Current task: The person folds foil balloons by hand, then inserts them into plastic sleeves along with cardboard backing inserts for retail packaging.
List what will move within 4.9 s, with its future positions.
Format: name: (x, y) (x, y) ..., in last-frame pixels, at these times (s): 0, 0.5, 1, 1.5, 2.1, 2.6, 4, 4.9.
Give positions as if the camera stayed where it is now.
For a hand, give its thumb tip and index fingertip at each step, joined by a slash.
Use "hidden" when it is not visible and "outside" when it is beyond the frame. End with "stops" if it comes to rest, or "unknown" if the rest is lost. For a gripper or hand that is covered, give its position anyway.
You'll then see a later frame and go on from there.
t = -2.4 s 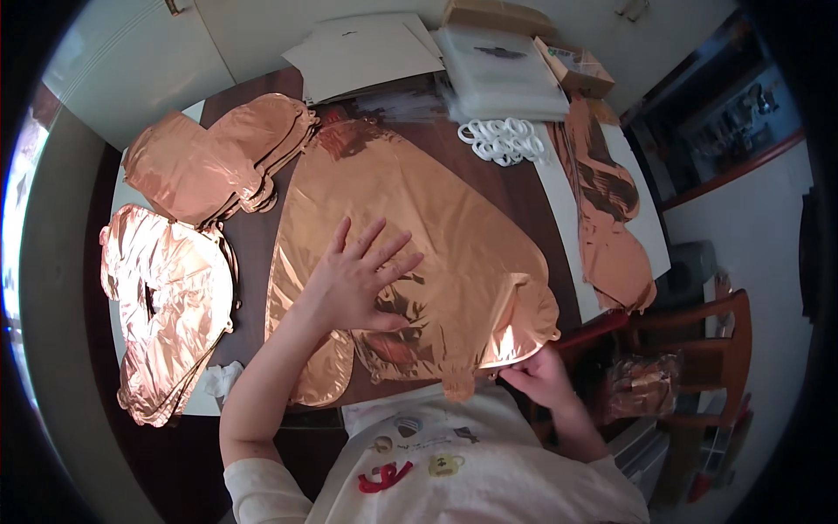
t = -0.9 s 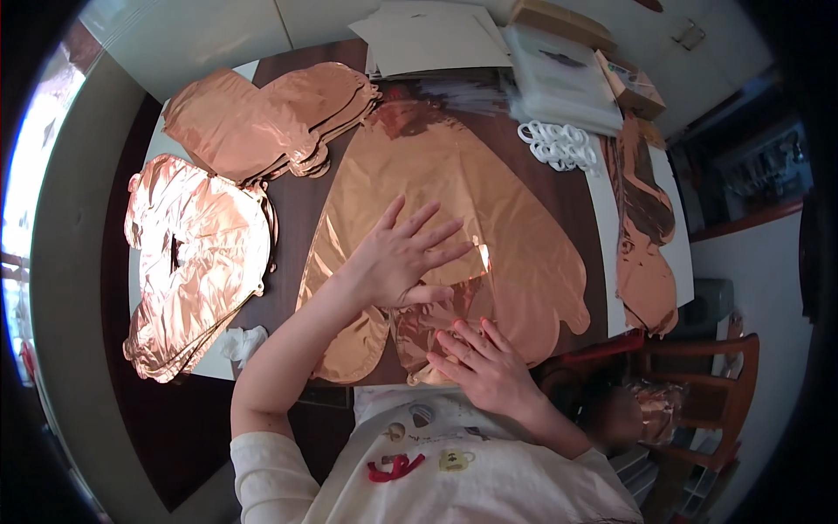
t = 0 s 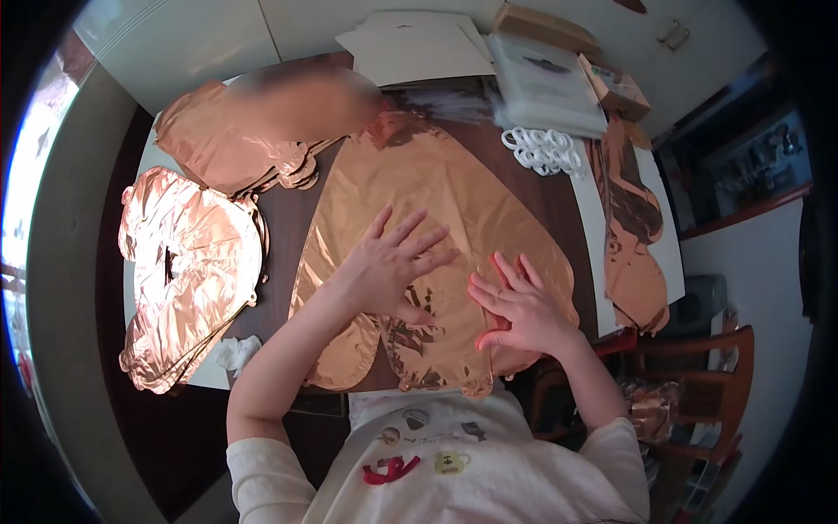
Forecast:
right hand: (481, 346)/(472, 286) (485, 348)/(473, 275) (481, 323)/(478, 285) (492, 353)/(504, 281) (518, 363)/(530, 329) (463, 381)/(470, 376) (479, 357)/(471, 274) (492, 378)/(488, 368)

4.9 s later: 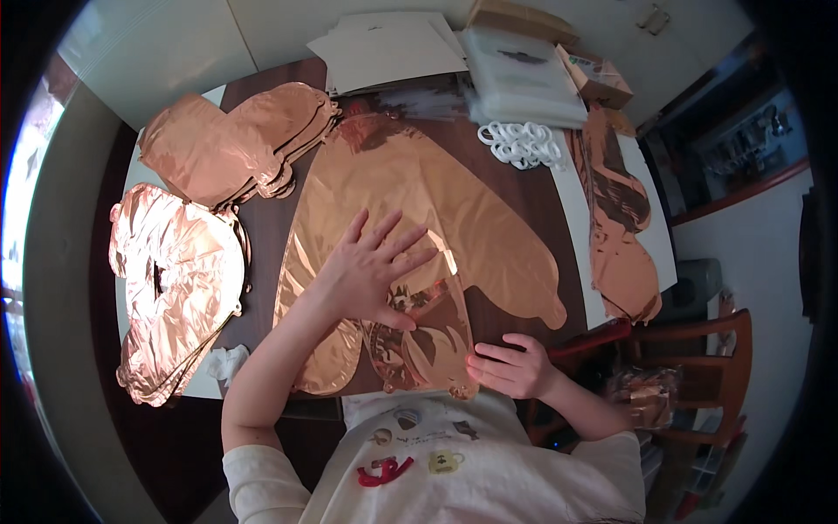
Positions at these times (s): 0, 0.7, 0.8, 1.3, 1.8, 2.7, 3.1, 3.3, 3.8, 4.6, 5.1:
rose-gold foil balloon: (409, 238) (407, 238) (411, 240) (413, 235) (421, 236) (401, 246) (395, 250) (393, 251) (395, 255) (390, 252) (386, 249)
left hand: (412, 326)/(432, 246) (414, 338)/(438, 264) (418, 346)/(440, 270) (413, 334)/(431, 256) (411, 336)/(430, 258) (407, 272)/(422, 237) (402, 273)/(424, 237) (401, 274)/(425, 236) (417, 229)/(409, 185) (414, 175)/(404, 171) (451, 288)/(456, 256)
right hand: (479, 376)/(474, 367) (476, 337)/(473, 285) (480, 341)/(477, 291) (518, 306)/(528, 267) (535, 296)/(548, 262) (435, 323)/(428, 300) (484, 307)/(461, 300) (483, 307)/(462, 300) (490, 309)/(468, 304) (485, 311)/(470, 308) (483, 312)/(472, 310)

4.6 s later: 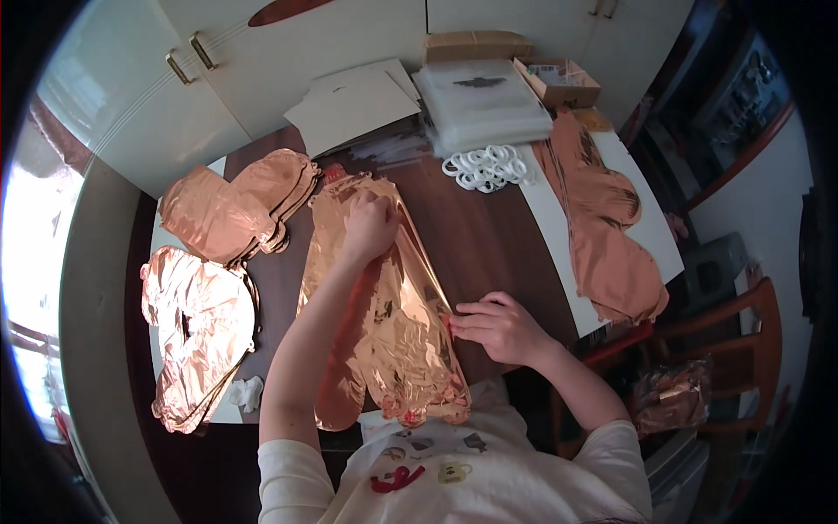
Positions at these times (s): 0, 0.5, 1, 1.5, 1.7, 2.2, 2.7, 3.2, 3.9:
left hand: (396, 216)/(387, 214) (436, 314)/(437, 284) (427, 256)/(410, 225) (421, 261)/(392, 186) (421, 267)/(394, 184) (421, 267)/(392, 186) (416, 226)/(391, 162) (386, 186)/(362, 150) (352, 333)/(330, 294)
right hand: (471, 332)/(458, 331) (469, 333)/(459, 332) (470, 333)/(459, 332) (471, 296)/(443, 288) (476, 296)/(443, 294) (492, 330)/(462, 335) (492, 333)/(462, 336) (491, 330)/(463, 334) (419, 231)/(412, 212)

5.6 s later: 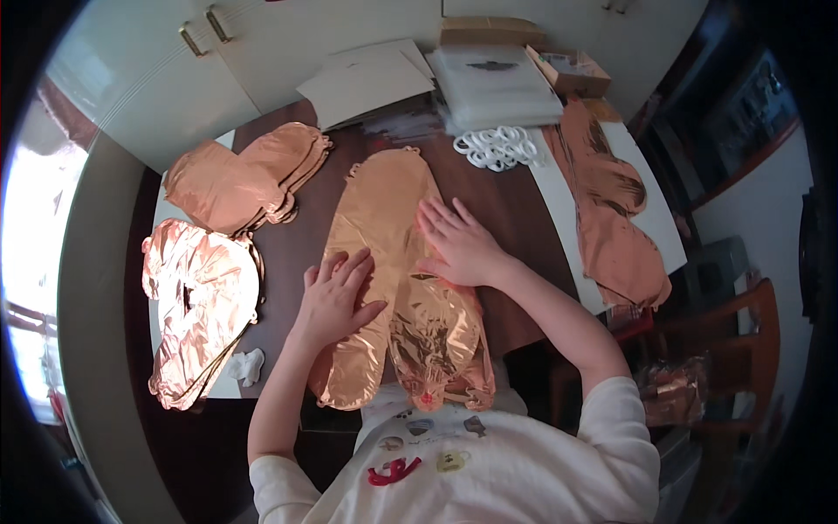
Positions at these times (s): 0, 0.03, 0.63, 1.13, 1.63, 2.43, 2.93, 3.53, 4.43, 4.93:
rose-gold foil balloon: (397, 269) (397, 271) (393, 272) (372, 283) (376, 276) (382, 274) stops
left hand: (383, 306)/(370, 263) (382, 306)/(369, 263) (371, 324)/(346, 279) (327, 411)/(324, 403) (426, 376)/(417, 366) (359, 298)/(340, 251) unknown
right hand: (423, 261)/(426, 210) (420, 269)/(422, 215) (415, 321)/(409, 260) unknown

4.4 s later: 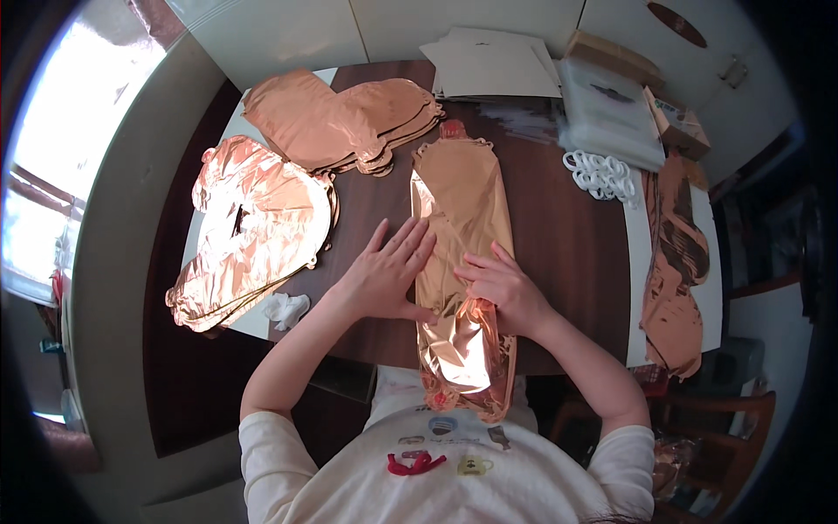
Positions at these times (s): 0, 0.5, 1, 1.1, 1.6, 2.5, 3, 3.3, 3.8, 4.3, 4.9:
right hand: (472, 308)/(471, 294) (470, 310)/(474, 298) (471, 310)/(473, 296) (475, 310)/(471, 295) (471, 309)/(474, 297) (476, 307)/(467, 293) (475, 302)/(481, 298) (476, 307)/(468, 289) (502, 234)/(490, 216) (484, 171)/(490, 147) (477, 165)/(473, 147)

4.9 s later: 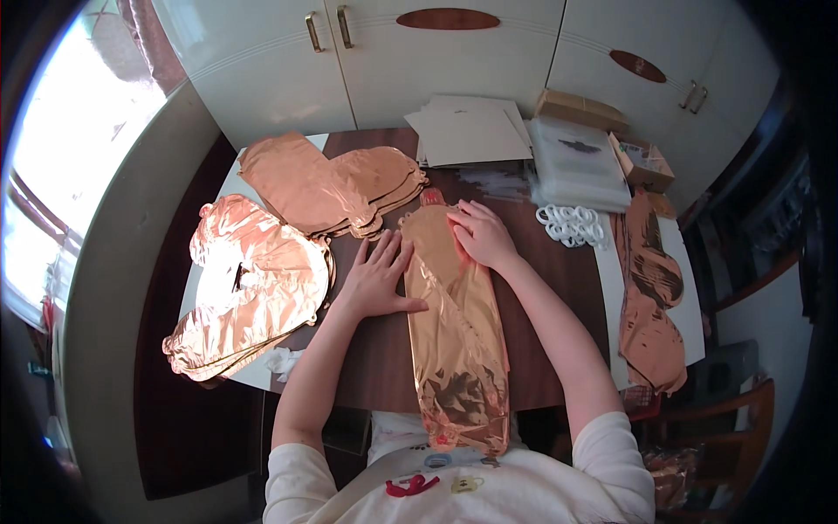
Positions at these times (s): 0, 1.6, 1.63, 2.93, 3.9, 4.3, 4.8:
rose-gold foil balloon: (453, 314) (468, 311) (470, 310) (466, 309) (474, 315) stops
cardboard backing insert: (466, 135) (466, 135) (466, 135) (466, 135) (466, 134) (468, 124) (496, 268)
left hand: (425, 307)/(406, 239) (439, 356)/(434, 288) (442, 362)/(439, 294) (454, 382)/(462, 320) unknown
right hand: (457, 225)/(454, 209) (465, 327)/(462, 292) (465, 327)/(463, 291) (466, 227)/(468, 200) (475, 160)/(477, 152) (487, 156)/(490, 155) (502, 305)/(499, 294)

